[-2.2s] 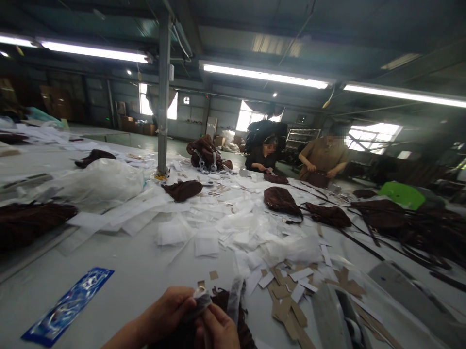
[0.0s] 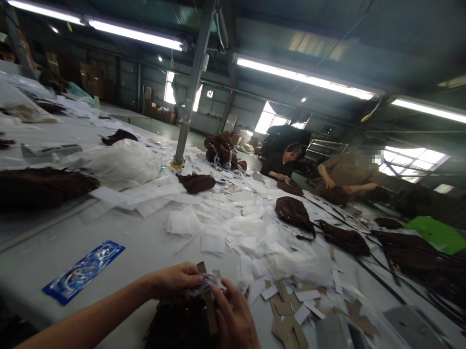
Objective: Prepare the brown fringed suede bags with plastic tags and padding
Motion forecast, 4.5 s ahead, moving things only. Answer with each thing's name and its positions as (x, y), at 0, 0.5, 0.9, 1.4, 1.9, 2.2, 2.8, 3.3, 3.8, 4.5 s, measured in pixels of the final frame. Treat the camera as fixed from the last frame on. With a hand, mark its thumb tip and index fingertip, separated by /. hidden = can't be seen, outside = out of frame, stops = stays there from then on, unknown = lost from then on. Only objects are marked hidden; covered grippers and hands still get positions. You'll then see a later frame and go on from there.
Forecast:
brown fringed suede bag: (183, 326) (186, 328) (187, 325) (187, 326) (188, 329) (187, 327) (188, 323) (190, 324) (196, 327) (194, 326)
translucent white strap wrapping: (208, 283) (210, 291) (208, 287) (209, 287) (209, 289) (210, 286) (210, 287) (212, 288) (215, 290) (210, 284)
left hand: (206, 277)/(200, 287) (209, 292)/(208, 300) (204, 303)/(214, 298) (207, 305)/(208, 302) (211, 275)/(205, 282) (215, 270)/(208, 282) (210, 290)/(210, 289) (213, 290)/(217, 289) (216, 287)/(214, 296) (215, 286)/(208, 291)
right hand: (224, 303)/(213, 286) (216, 298)/(206, 290) (212, 285)/(207, 287) (221, 298)/(214, 278) (218, 298)/(210, 291) (215, 295)/(208, 290) (218, 293)/(217, 261) (218, 295)/(209, 269) (217, 282)/(211, 272) (215, 282)/(208, 288)

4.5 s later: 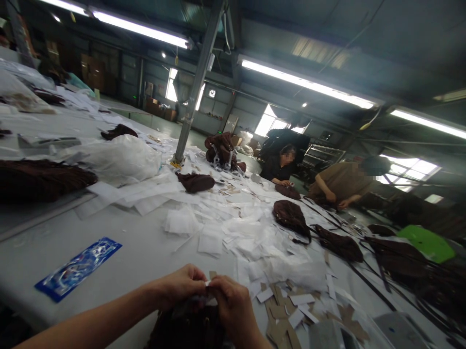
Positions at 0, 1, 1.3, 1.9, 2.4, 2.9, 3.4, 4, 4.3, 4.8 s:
brown fringed suede bag: (191, 328) (197, 320) (200, 318) (201, 322) (201, 319) (201, 321) (203, 322) (201, 321) (198, 322) (194, 321)
translucent white strap wrapping: (208, 286) (210, 277) (212, 278) (210, 276) (210, 272) (207, 272) (210, 278) (210, 275) stops
left hand: (213, 288)/(206, 293) (214, 272)/(207, 277) (212, 275)/(211, 281) (213, 277)/(207, 284) (213, 277)/(209, 281) (207, 272)/(204, 281) (209, 277)/(205, 285) (211, 274)/(206, 282) stops
right hand: (213, 284)/(206, 290) (212, 280)/(223, 266) (213, 279)/(225, 267) (213, 283)/(221, 272) (212, 280)/(207, 278) (212, 280)/(206, 280) (217, 289)/(214, 269) (217, 286)/(218, 271) (207, 287)/(206, 283) (210, 287)/(202, 283)

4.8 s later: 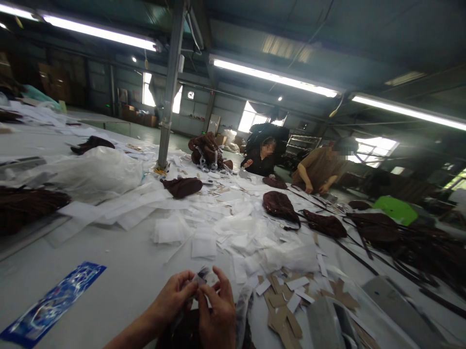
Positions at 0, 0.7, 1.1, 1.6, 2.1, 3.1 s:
brown fringed suede bag: (191, 331) (190, 333) (189, 336) (184, 341) outside (184, 347)
translucent white strap wrapping: (203, 278) (201, 289) (198, 293) (198, 291) (198, 291) (200, 299)
left hand: (203, 278)/(199, 286) (202, 283)/(200, 295) (199, 287)/(200, 296) (202, 287)/(198, 298) (205, 275)/(201, 296) (202, 302)/(201, 309)
right hand: (204, 292)/(196, 289) (209, 293)/(200, 275) (207, 294)/(207, 292) (208, 298)/(193, 285) (206, 303)/(198, 293) (205, 291)/(199, 278)

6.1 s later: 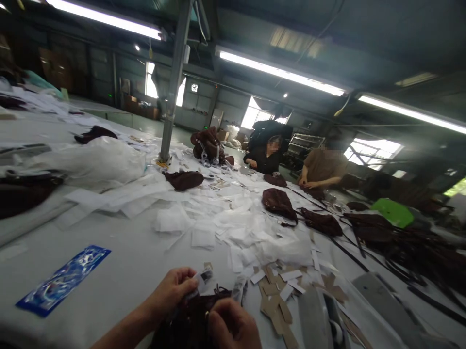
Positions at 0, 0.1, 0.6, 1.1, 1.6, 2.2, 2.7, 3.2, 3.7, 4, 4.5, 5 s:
brown fringed suede bag: (195, 325) (191, 323) (190, 315) (194, 311) (198, 312) (199, 312) (211, 309) (212, 308) (203, 326) (201, 340) (189, 307) (196, 304)
translucent white strap wrapping: (202, 281) (202, 279) (200, 277) (200, 271) (195, 274) (185, 267) (189, 267) (191, 270) (193, 268) (189, 269) (184, 236) (187, 244)
left hand: (203, 276)/(200, 284) (202, 275)/(199, 284) (199, 273)/(198, 282) (195, 269)/(193, 280) (193, 273)/(193, 280) (188, 261)/(187, 267) (192, 269)/(192, 270) (192, 270)/(193, 272) (193, 262)/(197, 260) (195, 259)/(195, 261) (198, 223)/(196, 222) (207, 297)/(201, 296)

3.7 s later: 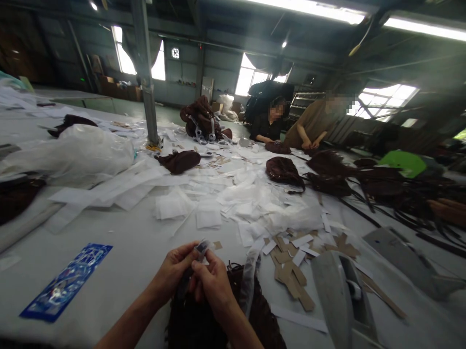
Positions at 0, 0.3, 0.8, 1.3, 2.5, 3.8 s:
brown fringed suede bag: (218, 312) (217, 328) (201, 292) (209, 287) (213, 292) (211, 292)
translucent white strap wrapping: (202, 251) (198, 252) (188, 220) (192, 228) stops
left hand: (199, 249)/(203, 244) (200, 246)/(202, 246) (199, 206)/(197, 205) (219, 280)/(213, 279) (225, 290)/(222, 292) (219, 248)/(218, 253)
right hand: (191, 260)/(189, 251) (225, 268)/(217, 252) (228, 311)/(224, 302) (250, 319)/(243, 320) (241, 272)/(238, 271) (208, 286)/(209, 297)

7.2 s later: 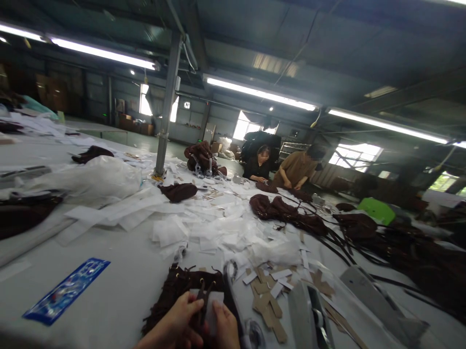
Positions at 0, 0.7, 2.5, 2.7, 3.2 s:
brown fringed suede bag: (193, 305) (191, 307) (184, 295) (187, 306) (185, 306)
white paper strip: (212, 304) (211, 298) (195, 291) (191, 295) (195, 308)

